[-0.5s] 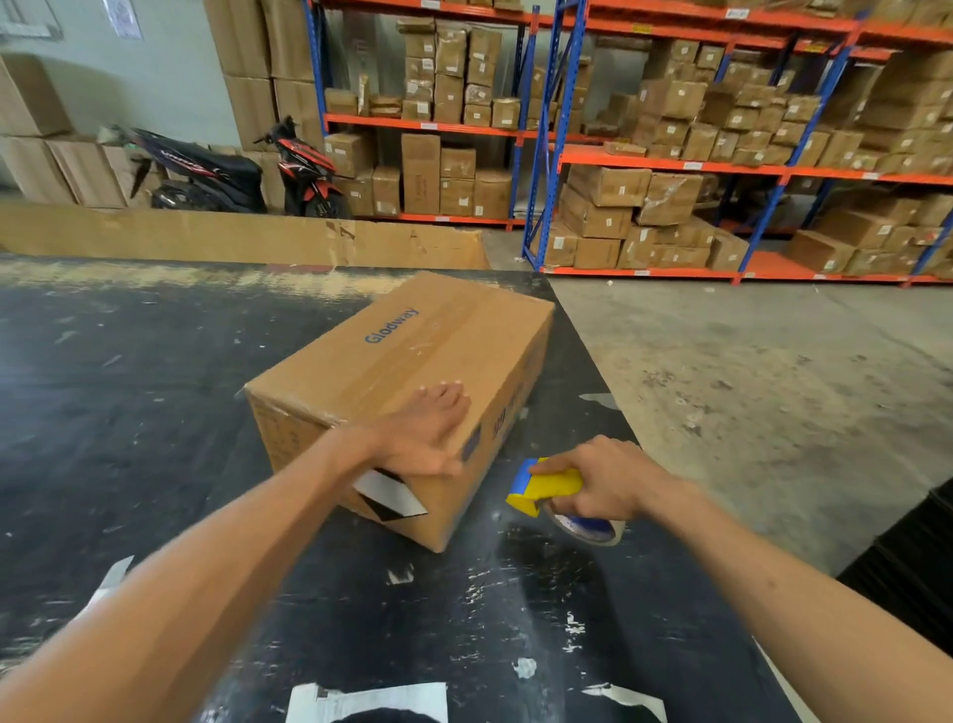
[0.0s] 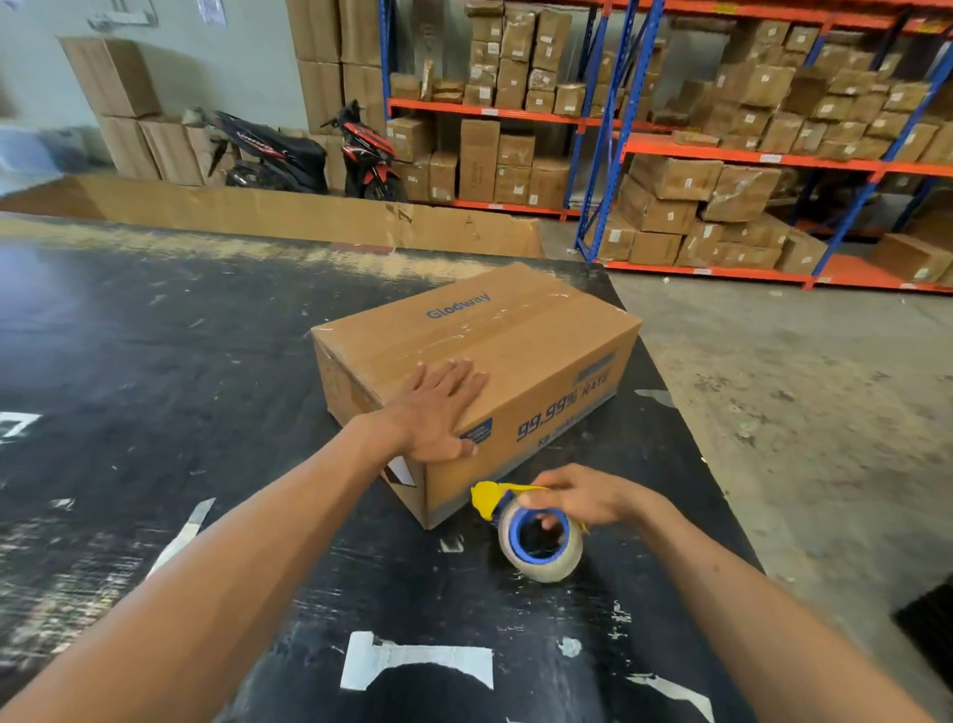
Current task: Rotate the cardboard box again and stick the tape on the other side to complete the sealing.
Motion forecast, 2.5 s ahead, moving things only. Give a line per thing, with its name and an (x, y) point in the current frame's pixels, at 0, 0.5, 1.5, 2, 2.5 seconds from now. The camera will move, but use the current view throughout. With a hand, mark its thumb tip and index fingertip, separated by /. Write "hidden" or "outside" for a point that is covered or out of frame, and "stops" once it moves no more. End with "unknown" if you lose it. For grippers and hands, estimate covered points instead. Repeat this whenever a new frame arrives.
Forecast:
brown Glodway cardboard box: (474, 380) (474, 379) (509, 372) (500, 373) (496, 375)
left hand: (480, 442)/(485, 366) (475, 441)/(486, 367) (431, 426)/(426, 334) (402, 422)/(410, 330) (395, 423)/(409, 329)
right hand: (519, 497)/(534, 509) (538, 469)/(554, 464) (583, 394)/(604, 353) (588, 410)/(622, 356) (581, 410)/(623, 359)

